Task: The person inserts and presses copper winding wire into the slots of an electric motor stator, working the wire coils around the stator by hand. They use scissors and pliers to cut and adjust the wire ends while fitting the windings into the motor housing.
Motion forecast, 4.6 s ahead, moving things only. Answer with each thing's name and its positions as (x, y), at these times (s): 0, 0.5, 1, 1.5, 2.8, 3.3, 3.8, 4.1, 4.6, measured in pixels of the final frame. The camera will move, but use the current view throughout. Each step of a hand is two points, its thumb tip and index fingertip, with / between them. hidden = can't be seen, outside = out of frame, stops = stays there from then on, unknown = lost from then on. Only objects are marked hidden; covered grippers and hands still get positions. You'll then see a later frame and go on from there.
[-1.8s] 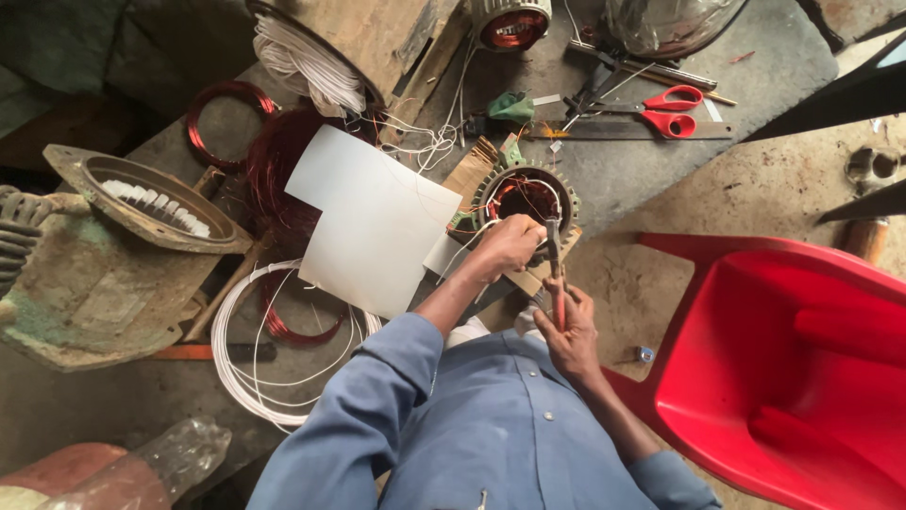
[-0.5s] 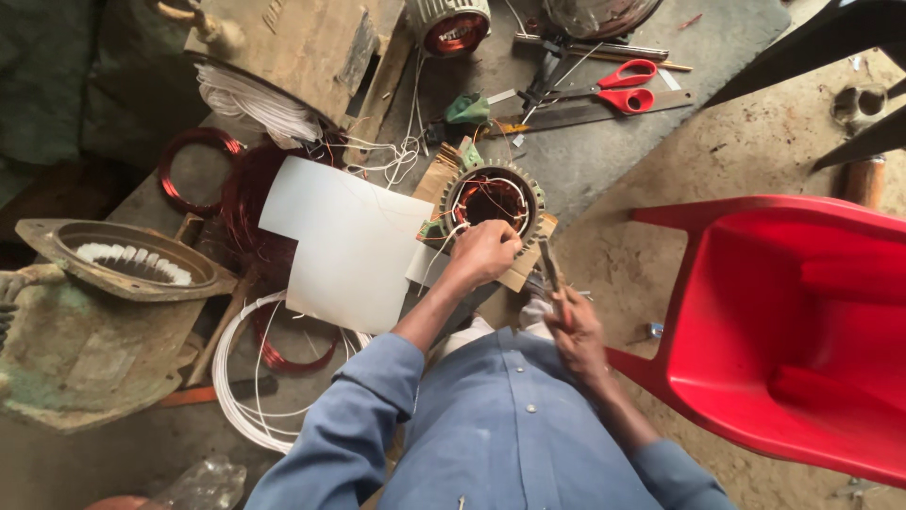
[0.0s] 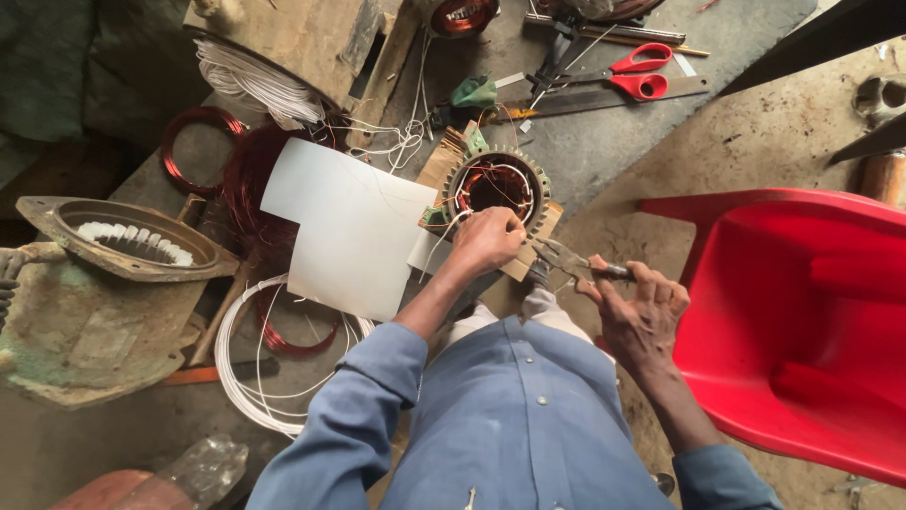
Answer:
red-handled pliers: (583, 268) (617, 277) (615, 258) (574, 264) (565, 286) (575, 289) (581, 275) (576, 269) (570, 278)
right hand: (587, 296)/(596, 273) (602, 301)/(593, 314) (594, 289)/(591, 261) (592, 291)/(590, 274) (587, 341)/(570, 295) (602, 302)/(585, 314) (605, 311)/(602, 291) (599, 305)/(598, 287) (589, 314)/(601, 311)

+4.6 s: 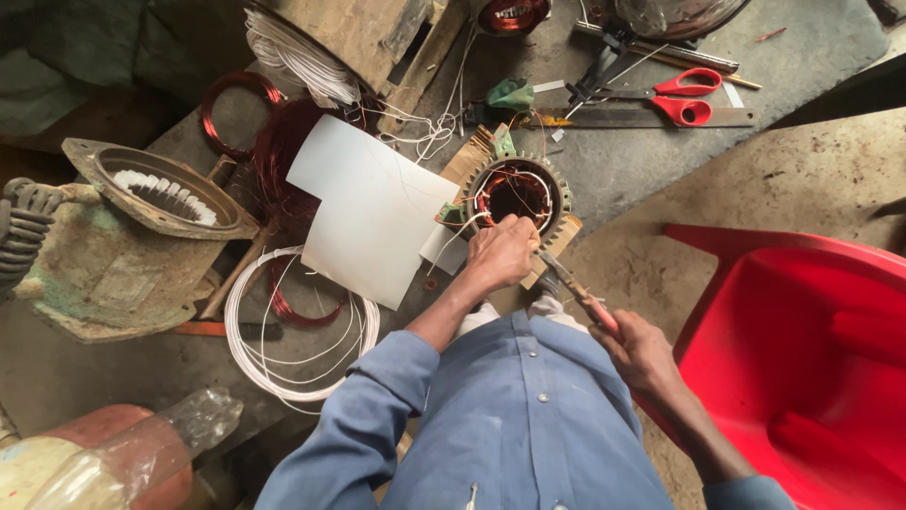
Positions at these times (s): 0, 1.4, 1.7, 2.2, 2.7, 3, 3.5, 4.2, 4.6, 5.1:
red-handled pliers: (582, 293) (584, 289) (586, 288) (579, 295) (599, 303) (583, 288) (627, 317) (611, 169) stops
left hand: (533, 243)/(531, 242) (534, 241)/(531, 240) (534, 241)/(531, 240) (534, 243)/(531, 241) (536, 244)/(533, 243) (537, 245)/(533, 242) (536, 241)/(533, 241) (501, 242)/(502, 234) (505, 238)/(502, 232) (524, 234)/(519, 225)
right hand: (595, 332)/(608, 331) (601, 332)/(602, 304) (609, 328)/(608, 305) (595, 337)/(607, 335) (609, 351)/(609, 324) (605, 332)/(604, 307) (656, 337)/(638, 353) (534, 246)/(521, 225) (520, 241)/(516, 231) (527, 233)/(526, 212)

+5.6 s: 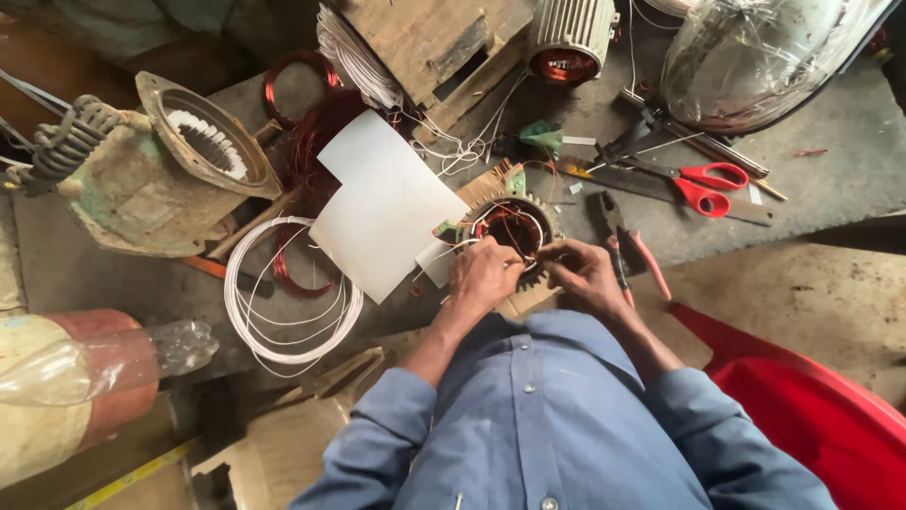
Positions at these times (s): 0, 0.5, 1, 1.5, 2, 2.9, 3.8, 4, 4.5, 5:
left hand: (519, 268)/(517, 261) (516, 269)/(517, 268) (484, 276)/(491, 259) (489, 244)/(500, 246) (489, 253)/(498, 258) (483, 244)/(492, 249) (529, 263)/(527, 234) (503, 255)/(503, 247) (471, 280)/(460, 266) (492, 248)/(467, 231)
right hand: (542, 263)/(537, 250) (585, 283)/(580, 273) (545, 281)/(541, 266) (531, 268)/(523, 257) (544, 269)/(524, 266) (546, 299)/(542, 269) (599, 239)/(592, 239) (643, 233)/(633, 232) (701, 186)/(685, 186) (572, 206)/(558, 199)

